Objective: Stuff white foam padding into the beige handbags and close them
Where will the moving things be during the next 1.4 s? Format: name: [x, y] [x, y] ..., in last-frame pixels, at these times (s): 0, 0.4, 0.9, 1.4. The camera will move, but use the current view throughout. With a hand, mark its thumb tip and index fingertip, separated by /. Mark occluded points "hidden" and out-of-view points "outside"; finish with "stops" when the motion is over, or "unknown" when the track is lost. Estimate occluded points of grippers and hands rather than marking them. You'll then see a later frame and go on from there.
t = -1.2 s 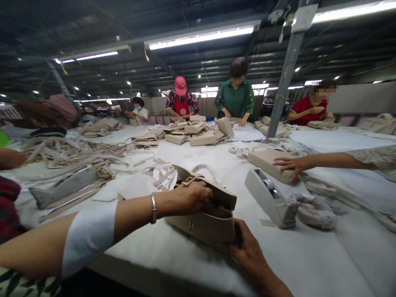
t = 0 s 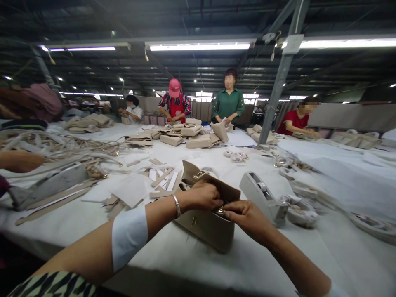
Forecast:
left hand: [221, 202]/[215, 207] [228, 203]/[220, 209] [211, 196]/[210, 195] [190, 175]/[188, 177]
right hand: [226, 213]/[221, 218] [225, 213]/[222, 213] [227, 214]/[235, 220] [229, 215]/[238, 223]

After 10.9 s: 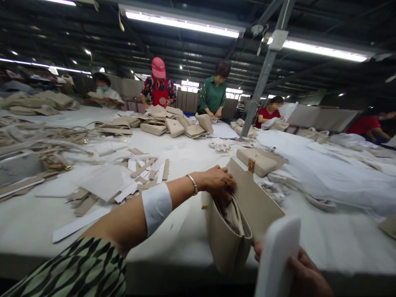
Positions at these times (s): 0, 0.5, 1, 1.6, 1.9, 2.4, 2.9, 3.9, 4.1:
beige handbag: [238, 219] [192, 188] [185, 199] [185, 188] [185, 187] [183, 186] [181, 190] [192, 184] [194, 177]
white foam pad: [242, 208] [237, 213] [234, 218] [194, 212] [194, 212] [194, 212] [194, 212] [238, 222] [237, 220]
left hand: [230, 200]/[227, 191] [194, 182]/[187, 180] [174, 201]/[174, 189] [162, 201]/[167, 181] [162, 199]/[164, 180] [159, 189]/[164, 180] [159, 193]/[163, 185] [185, 178]/[187, 174] [193, 183]/[194, 177]

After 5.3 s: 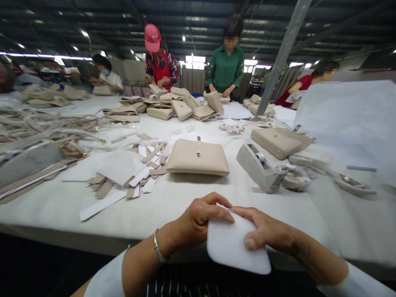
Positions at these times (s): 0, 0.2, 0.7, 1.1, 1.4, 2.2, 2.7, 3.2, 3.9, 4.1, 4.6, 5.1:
beige handbag: [198, 158] [198, 158] [198, 157] [199, 163] [202, 172] [200, 176] [200, 173] [202, 174] [203, 173] [203, 171] [196, 170] [194, 174]
white foam pad: [237, 243] [225, 228] [247, 208] [262, 195] [275, 184] [201, 144] [206, 143] [210, 143] [213, 137] [220, 127] [189, 161] [182, 167]
left hand: [228, 232]/[234, 225] [217, 213]/[228, 206] [196, 150]/[193, 143] [190, 155]/[193, 150] [193, 174]/[197, 171] [192, 187]/[202, 182] [191, 179]/[196, 174] [188, 176]/[188, 180] [187, 177]/[193, 167] [189, 174]/[193, 167] [189, 180]/[188, 177] [183, 180]/[184, 176]
right hand: [250, 245]/[224, 220] [236, 234]/[229, 216] unknown

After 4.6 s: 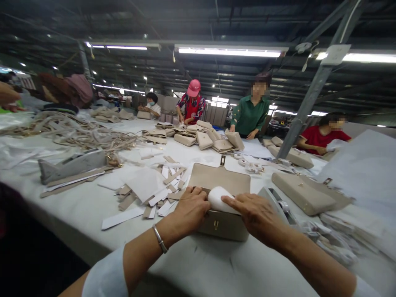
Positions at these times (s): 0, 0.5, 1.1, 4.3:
beige handbag: [218, 206] [216, 210] [219, 212] [224, 212]
white foam pad: [223, 200] [221, 205] [218, 209] [231, 215]
left hand: [208, 215]/[207, 212] [202, 214]/[204, 210] [201, 219]/[206, 212] [202, 213]/[210, 211]
right hand: [242, 206]/[223, 199] [240, 217]/[218, 207] [239, 218]/[214, 220] [218, 213]/[232, 216]

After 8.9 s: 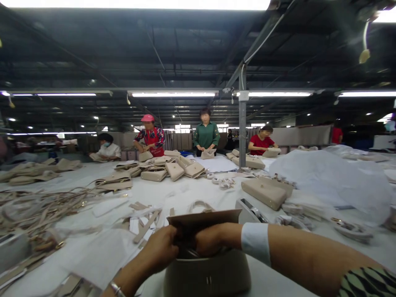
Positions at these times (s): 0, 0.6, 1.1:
beige handbag: [207, 260] [211, 247] [214, 243]
white foam pad: hidden [205, 233] [227, 230]
left hand: [172, 249]/[181, 243] [180, 238]/[185, 238] [224, 234]/[222, 236]

